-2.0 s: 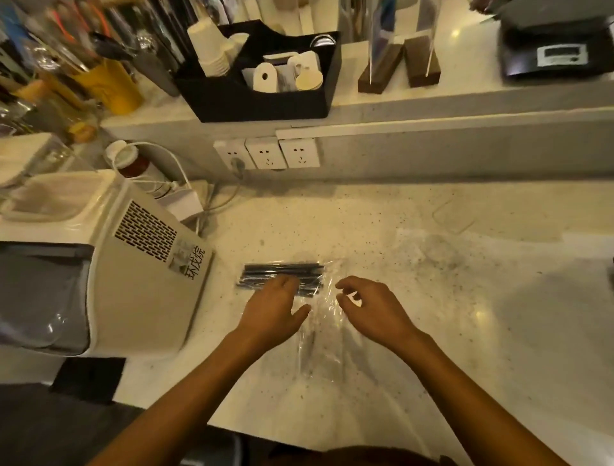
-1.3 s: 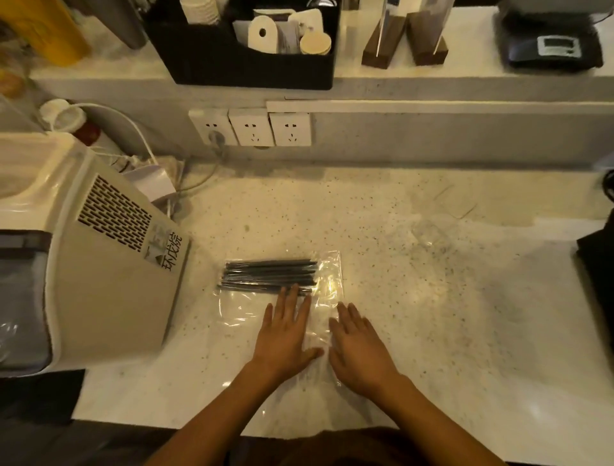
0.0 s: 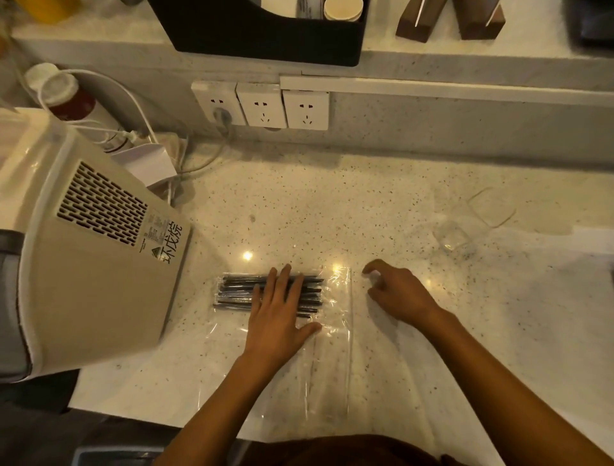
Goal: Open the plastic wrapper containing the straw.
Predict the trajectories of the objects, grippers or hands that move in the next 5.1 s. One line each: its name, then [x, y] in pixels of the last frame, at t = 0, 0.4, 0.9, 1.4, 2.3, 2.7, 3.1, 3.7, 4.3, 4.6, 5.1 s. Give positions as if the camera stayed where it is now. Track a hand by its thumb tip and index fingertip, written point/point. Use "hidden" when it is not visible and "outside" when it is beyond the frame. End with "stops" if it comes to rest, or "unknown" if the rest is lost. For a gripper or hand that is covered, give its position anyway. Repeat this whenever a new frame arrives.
clear plastic bag: [278, 341] [281, 340] [281, 340] [278, 343] [282, 344] [281, 344] [278, 345] [275, 346] [279, 351] [282, 356] [285, 360]
left hand: [322, 322]/[299, 273] [326, 332]/[300, 275] stops
right hand: [371, 289]/[363, 275] [345, 284]/[341, 274] [336, 279]/[340, 281] [332, 276]/[344, 280] [333, 283]/[358, 286] [339, 289]/[360, 292] [335, 275]/[348, 285] [339, 269]/[339, 279] [338, 291]/[346, 296] [344, 301]/[345, 302] [342, 317]/[345, 323]

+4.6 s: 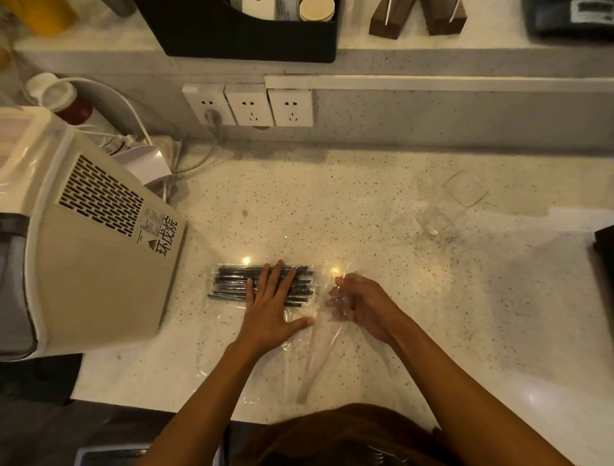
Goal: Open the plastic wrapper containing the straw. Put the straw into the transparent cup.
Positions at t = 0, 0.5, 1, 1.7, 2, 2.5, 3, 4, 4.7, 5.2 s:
clear plastic bag: [272, 332] [276, 334] [288, 332] [298, 326] [299, 324] [305, 317] [308, 310] [264, 267] [284, 263] [247, 250]
bundle of black straws: [262, 285] [262, 285] [262, 285] [262, 285] [262, 285] [262, 285] [262, 285] [274, 274] [290, 275] [287, 265]
left hand: [315, 317]/[292, 266] [316, 318]/[292, 266] [316, 317]/[291, 266] [317, 315]/[291, 265] [316, 318]/[293, 261] [327, 395]/[313, 341] [279, 352]/[278, 340] [216, 252]/[222, 244] [243, 240]/[246, 233] [213, 238]/[160, 209]
right hand: [333, 284]/[334, 285] [331, 299]/[335, 306] [342, 329]/[325, 343] [372, 355]/[355, 356] [376, 360]/[364, 360] [373, 343]/[359, 341] [374, 334]/[386, 287] [321, 239]/[315, 235] [326, 243]/[325, 228] [286, 212]/[283, 212]

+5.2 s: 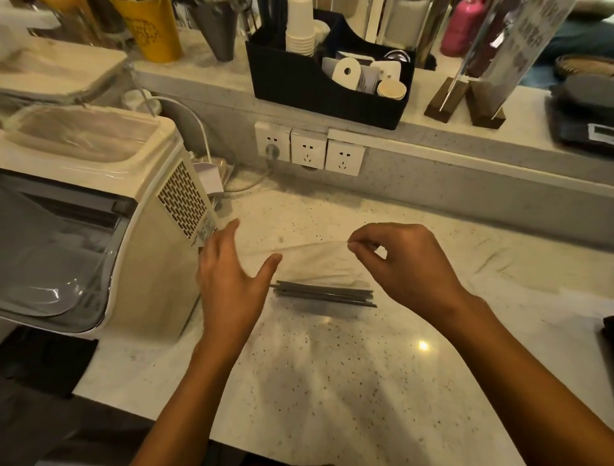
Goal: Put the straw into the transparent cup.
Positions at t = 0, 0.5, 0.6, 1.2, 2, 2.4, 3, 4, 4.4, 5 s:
clear plastic bag: [312, 269] [285, 247] [292, 249] [303, 269] [379, 316] [323, 312] [298, 322] [353, 334] [379, 315] [431, 279]
bundle of black straws: [323, 294] [298, 279] [309, 286] [316, 311] [316, 341] [298, 354] [275, 369] [287, 370] [288, 349] [325, 299]
transparent cup: hidden hidden hidden hidden hidden [486, 269] [459, 340] [457, 351] stops
left hand: [276, 253]/[236, 219] [303, 303]/[307, 286] [302, 295]/[307, 277] [297, 297]/[316, 294] [293, 323]/[322, 319] [276, 334]/[304, 328] [247, 356]/[278, 344] [258, 355]/[290, 338] [268, 338]/[295, 324] [315, 278]/[335, 273]
right hand: [355, 243]/[350, 242] [339, 214]/[335, 214] [338, 220]/[333, 217] [366, 245]/[359, 240] [549, 235]/[535, 220] [475, 267]/[497, 238] [451, 348]/[463, 300] [542, 287]/[520, 266] [587, 275]/[564, 271] outside

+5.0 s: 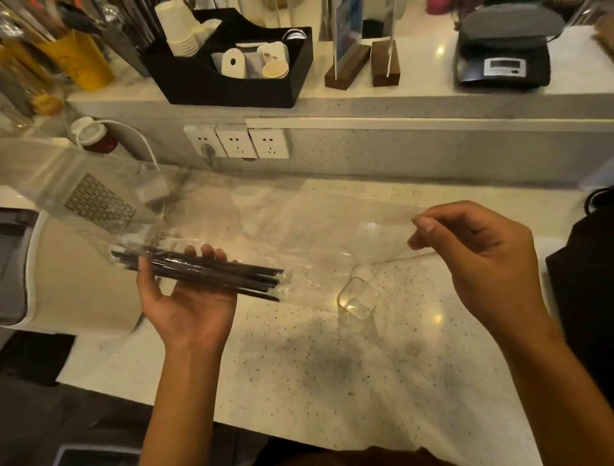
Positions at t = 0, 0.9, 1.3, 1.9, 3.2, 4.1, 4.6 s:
clear plastic bag: [235, 235] [256, 221] [262, 222] [266, 218] [366, 204] [396, 165] [388, 143]
bundle of black straws: [199, 271] [223, 249] [250, 255] [267, 257] [361, 287] stops
left hand: [154, 251]/[194, 245] [184, 217]/[215, 211] [192, 213]/[224, 205] [199, 206]/[232, 203] [272, 163]/[298, 179] [297, 170]/[308, 171] [260, 156]/[275, 156]
right hand: [426, 218]/[415, 215] [472, 243]/[456, 241] [478, 250]/[462, 247] [490, 255]/[473, 252] [467, 288]/[471, 274] [526, 207]/[505, 206] [521, 200]/[499, 195]

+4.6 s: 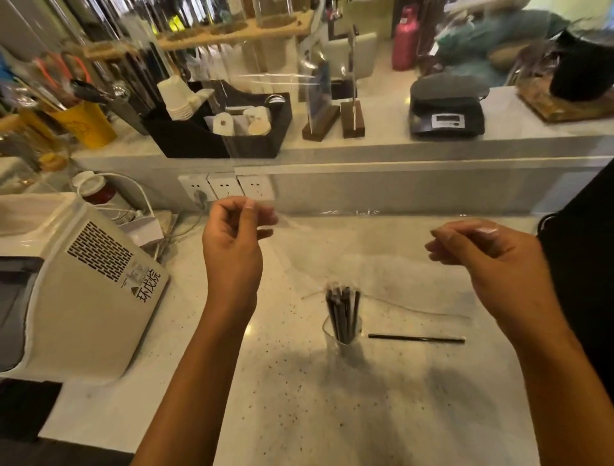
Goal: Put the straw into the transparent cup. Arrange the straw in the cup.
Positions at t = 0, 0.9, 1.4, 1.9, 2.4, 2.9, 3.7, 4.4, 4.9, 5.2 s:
clear plastic bag: [350, 187] [193, 277] [220, 348] [224, 331] [221, 320] stops
single wrapped black straw: [417, 339] [417, 339] [417, 339] [417, 339] [417, 339] [417, 339] [417, 339] [407, 371] [390, 371] [380, 341]
left hand: [246, 202]/[258, 201] [100, 273]/[105, 275] [167, 327]/[169, 326] [177, 307]/[178, 300] [193, 345]/[198, 322] [196, 356]/[200, 343] [367, 350]/[329, 302] [362, 338]/[331, 308] [369, 373]/[352, 351] [367, 391]/[382, 386]
right hand: [451, 228]/[437, 224] [253, 276]/[239, 284] [259, 343]/[256, 355] [267, 341]/[268, 345] [227, 352]/[247, 337] [223, 350]/[237, 331] [380, 369]/[379, 359] [396, 361]/[396, 356] [390, 353]/[380, 337] [378, 338]/[374, 329]

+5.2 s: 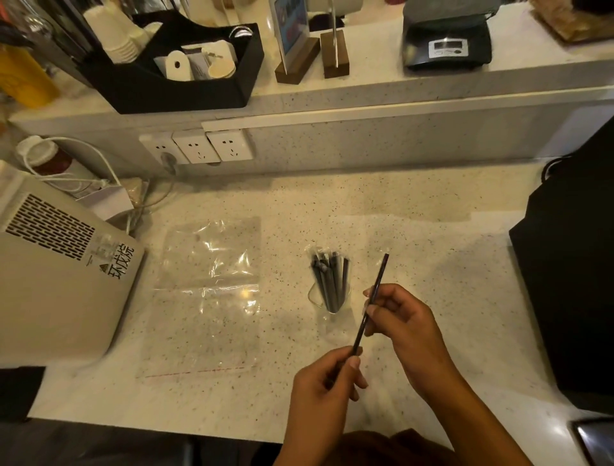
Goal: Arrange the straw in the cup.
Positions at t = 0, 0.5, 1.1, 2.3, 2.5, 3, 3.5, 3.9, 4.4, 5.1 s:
single wrapped black straw: [368, 309] [347, 316] [343, 331] [338, 297] [325, 293] [312, 291] [338, 307] stops
single wrapped black straw: hidden [344, 276] [344, 276] [344, 276] [344, 276] [344, 276] [344, 276] [349, 258] [371, 288] [363, 323]
left hand: [355, 361]/[370, 356] [301, 341]/[292, 329] [277, 347]/[284, 328] [297, 320]/[305, 322] [298, 322]/[305, 325] [301, 328]/[309, 332] [307, 326]/[317, 330] [319, 321]/[326, 324] [366, 369]/[375, 358] [378, 401]/[371, 413]
right hand: [367, 306]/[362, 297] [406, 294]/[392, 294] [411, 328]/[398, 322] [337, 295]/[335, 290] [316, 293]/[317, 284] [314, 286]/[315, 256] [345, 281]/[349, 268] [354, 242]/[352, 235] [385, 255]/[369, 237] [376, 280]/[353, 272]

